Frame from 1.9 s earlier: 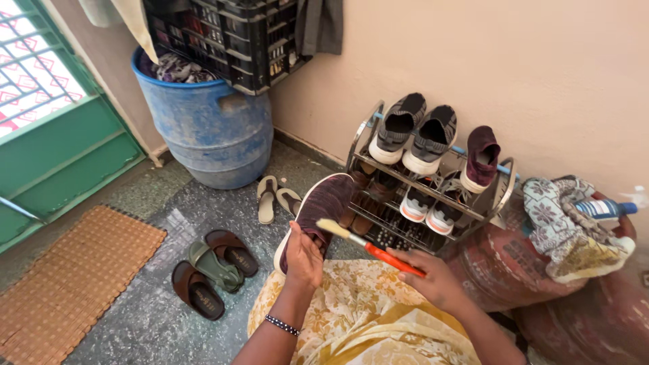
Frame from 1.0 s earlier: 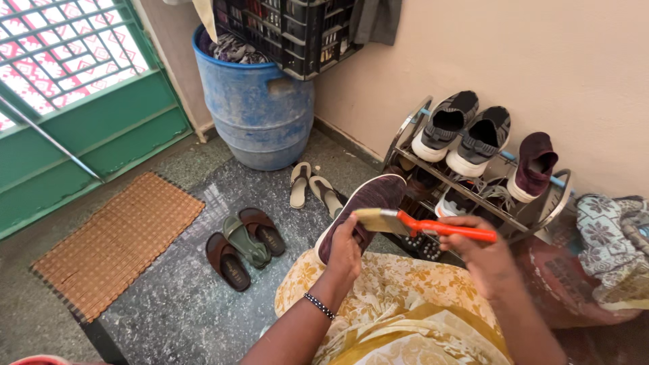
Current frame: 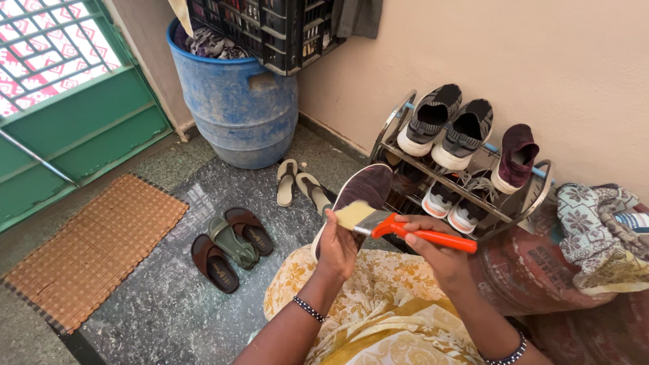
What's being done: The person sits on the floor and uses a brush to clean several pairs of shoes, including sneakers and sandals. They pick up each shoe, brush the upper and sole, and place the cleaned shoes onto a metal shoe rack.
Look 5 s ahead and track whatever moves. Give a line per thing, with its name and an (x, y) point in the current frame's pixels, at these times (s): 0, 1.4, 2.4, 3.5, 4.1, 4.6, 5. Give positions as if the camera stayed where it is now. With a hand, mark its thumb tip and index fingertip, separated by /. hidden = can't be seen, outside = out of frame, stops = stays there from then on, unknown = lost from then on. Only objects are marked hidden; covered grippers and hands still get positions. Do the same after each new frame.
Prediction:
maroon slip-on sneaker: (355, 201) (360, 202) (357, 201) (334, 209) (328, 213) (335, 216) (344, 219)
orange-handled paint brush: (393, 226) (399, 229) (414, 226) (377, 246) (411, 182) (388, 219) (382, 261)
left hand: (327, 210)/(357, 208) (323, 210)/(352, 204) (331, 209)/(344, 198) (309, 215)/(318, 206) (316, 223)/(318, 226) (324, 226)/(325, 230) (334, 227)/(336, 229)
right hand: (412, 239)/(410, 229) (411, 248)/(409, 237) (423, 228)/(425, 223) (389, 266)/(386, 261) (414, 212)/(412, 209) (398, 234)/(396, 231) (405, 272)/(407, 269)

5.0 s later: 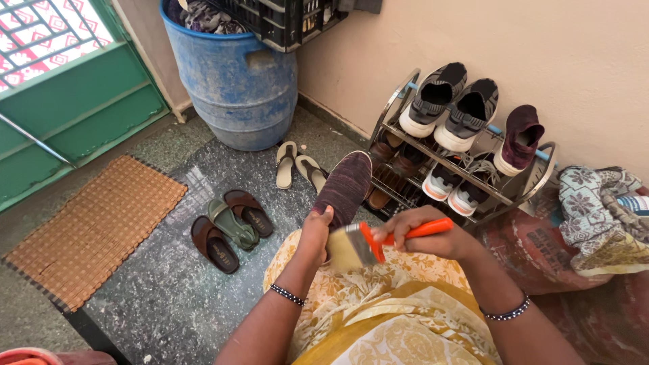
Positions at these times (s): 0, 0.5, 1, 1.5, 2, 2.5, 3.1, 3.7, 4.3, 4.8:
maroon slip-on sneaker: (341, 198) (344, 201) (345, 201) (346, 200) (341, 197) (332, 206) (334, 205) (329, 199) (337, 206) (343, 214)
orange-handled paint brush: (377, 239) (405, 175) (400, 182) (432, 180) (434, 183) (400, 199) (398, 197) (411, 190) (375, 250) (429, 173)
left hand: (330, 206)/(332, 209) (334, 208)/(339, 208) (351, 216)/(355, 220) (352, 228)/(356, 229) (350, 226)/(351, 224) (345, 223)/(350, 198) (347, 223)/(351, 203) (344, 215)/(338, 220) (320, 204)/(324, 203) (325, 203)/(331, 201)
right hand: (400, 251)/(403, 248) (416, 196)/(416, 195) (406, 204)/(408, 198) (433, 194)/(436, 187) (435, 195)/(438, 189) (417, 200)/(422, 195) (420, 200)/(424, 195) (423, 200)/(425, 195) (405, 265)/(407, 265) (429, 189)/(431, 183)

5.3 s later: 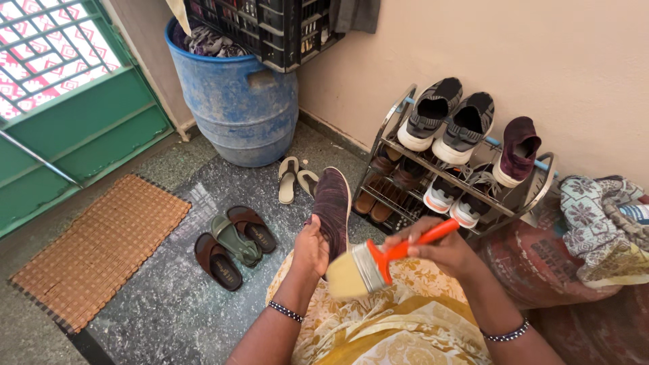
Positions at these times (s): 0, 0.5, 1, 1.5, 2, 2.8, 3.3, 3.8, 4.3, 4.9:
maroon slip-on sneaker: (332, 215) (332, 211) (319, 211) (335, 215) (342, 224) (360, 264) (359, 258) (362, 259) (364, 257) (344, 228)
orange-handled paint brush: (383, 259) (375, 254) (429, 254) (408, 255) (403, 261) (406, 226) (419, 242) (431, 229) (425, 239) (429, 217)
left hand: (315, 216)/(321, 215) (316, 215)/(322, 215) (301, 210)/(320, 209) (311, 208)/(344, 208) (314, 209)/(352, 214) (363, 246)/(363, 254) (353, 234)/(352, 243) (357, 236)/(359, 245) (361, 241)/(359, 250) (321, 214)/(330, 215)
right hand: (412, 253)/(414, 243) (402, 260)/(401, 256) (378, 266)/(370, 254) (362, 265)/(356, 254) (363, 273)/(354, 259) (401, 249)/(406, 232) (455, 241)/(452, 236) (447, 235)/(442, 228) (447, 227)/(447, 224) (439, 243)/(439, 230)

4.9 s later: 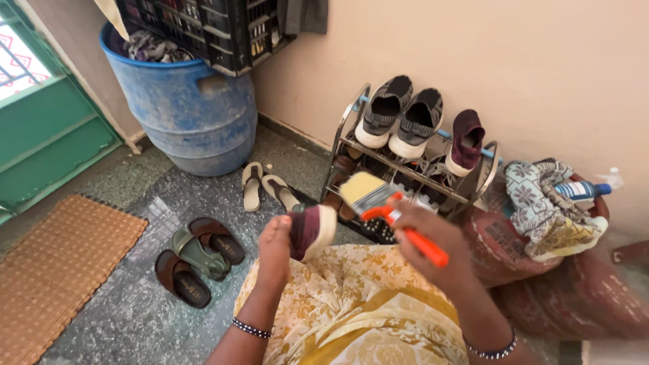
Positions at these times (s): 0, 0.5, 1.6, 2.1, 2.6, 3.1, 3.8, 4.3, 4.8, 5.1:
maroon slip-on sneaker: (310, 231) (287, 213) (289, 204) (297, 205) (295, 211) (300, 210) (309, 233) (322, 247) (305, 270) (307, 266)
orange-handled paint brush: (387, 213) (327, 226) (336, 229) (352, 214) (358, 215) (357, 242) (372, 243) (411, 221) (362, 236) (390, 227)
left hand: (286, 220)/(295, 220) (259, 212)/(269, 201) (260, 212)/(279, 202) (268, 211)/(292, 199) (272, 213)/(297, 201) (267, 215)/(294, 204) (277, 221)/(300, 221) (307, 223)/(317, 240) (310, 248)/(309, 257) (308, 249)/(305, 257)
right hand: (400, 237)/(397, 224) (345, 249)/(341, 236) (358, 230)/(351, 227) (376, 222)/(367, 216) (383, 220)/(374, 215) (369, 237)/(364, 232) (384, 241)/(379, 233) (441, 220)/(444, 205) (385, 220)/(386, 218) (395, 221)/(402, 215)

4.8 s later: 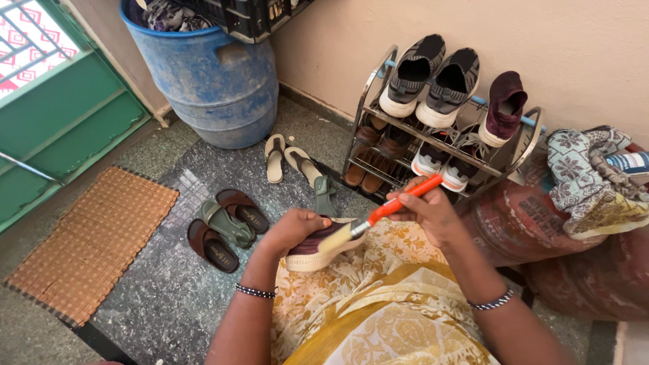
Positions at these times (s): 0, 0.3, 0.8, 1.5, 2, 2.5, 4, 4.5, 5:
maroon slip-on sneaker: (322, 245) (324, 241) (321, 252) (325, 253) (324, 254) (334, 255) (335, 230) (354, 212) (385, 211)
orange-handled paint brush: (380, 213) (411, 204) (383, 211) (391, 211) (374, 222) (377, 206) (411, 196) (456, 222) (451, 233)
left hand: (327, 224)/(326, 232) (325, 224)/(322, 232) (320, 234)/(321, 234) (322, 244)/(319, 243) (319, 245)/(317, 246) (319, 264)/(316, 259) (324, 270)/(331, 259) (342, 257)/(352, 244) (364, 250)/(372, 238)
right hand: (405, 197)/(406, 194) (417, 197)/(424, 192) (416, 190)/(415, 185) (403, 197)/(410, 194) (397, 204)/(400, 200) (406, 195)/(407, 191) (444, 182)/(436, 182) (409, 224)/(394, 196) (400, 235)/(401, 225)

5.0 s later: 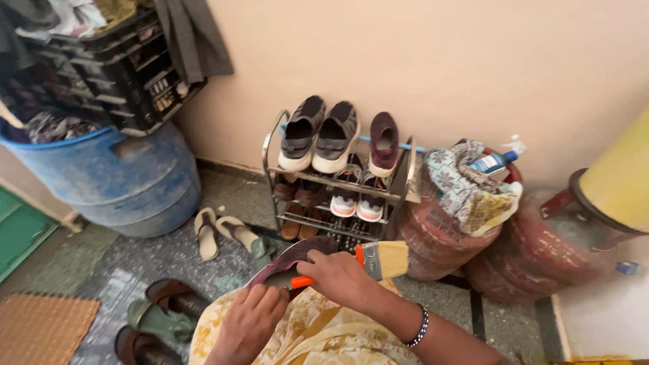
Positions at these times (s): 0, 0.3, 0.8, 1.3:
maroon slip-on sneaker: (291, 265) (314, 239) (357, 192) (368, 134)
orange-handled paint brush: (355, 267) (374, 254) (411, 203) (410, 142)
left hand: (278, 309)/(283, 295) (300, 302)/(304, 277) (272, 306)/(273, 279) (265, 302)/(268, 276)
right hand: (311, 283)/(309, 274) (330, 255)/(327, 250) (374, 191)/(374, 187) (381, 120)/(377, 120)

